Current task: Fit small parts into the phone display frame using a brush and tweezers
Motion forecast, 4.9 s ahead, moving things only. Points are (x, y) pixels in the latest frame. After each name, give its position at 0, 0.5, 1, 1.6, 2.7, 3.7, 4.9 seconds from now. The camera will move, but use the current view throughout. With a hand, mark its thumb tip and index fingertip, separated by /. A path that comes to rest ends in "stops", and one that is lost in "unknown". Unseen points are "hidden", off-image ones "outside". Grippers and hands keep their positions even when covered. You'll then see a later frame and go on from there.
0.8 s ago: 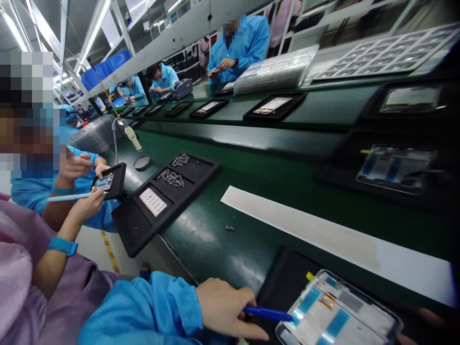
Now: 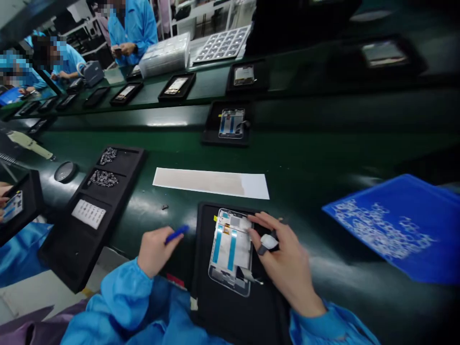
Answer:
blue-handled brush: (176, 234) (158, 204) (161, 215) (163, 207) (181, 219) (190, 222) (201, 220)
black tweezers with white pad: (267, 243) (212, 218) (192, 208) (213, 208) (260, 240) (267, 245) (260, 231)
small black phone part: (165, 207) (166, 207) (171, 212) (190, 218) (222, 228) (237, 234) hidden
left hand: (180, 233)/(173, 241) (166, 207)/(166, 204) (170, 213)/(172, 212) (167, 208)/(166, 202) (195, 219)/(192, 219) (207, 224)/(195, 220) (218, 226)/(215, 219)
right hand: (250, 229)/(250, 218) (199, 218)/(193, 206) (172, 210)/(177, 200) (193, 215)/(194, 201) (232, 233)/(237, 221) (244, 237)/(249, 226) (258, 230)/(246, 218)

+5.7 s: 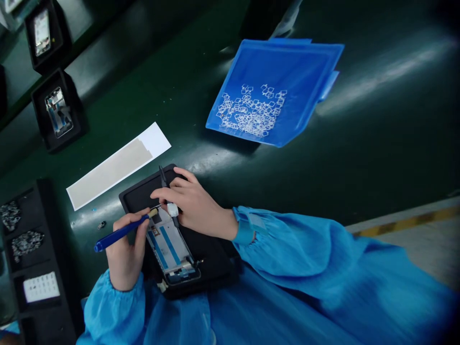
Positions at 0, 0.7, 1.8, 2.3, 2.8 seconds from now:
blue-handled brush: (127, 230) (145, 228) (120, 216) (155, 233) (150, 231)
black tweezers with white pad: (170, 198) (169, 198) (169, 201) (169, 201) (180, 202)
left hand: (147, 221)/(140, 218) (156, 219)/(155, 211) (135, 213)/(129, 212) (147, 228)/(152, 214) (141, 226)/(151, 214)
right hand: (168, 201)/(152, 199) (167, 201)/(153, 199) (167, 202)/(152, 202) (169, 202)/(151, 203) (164, 197)/(146, 188)

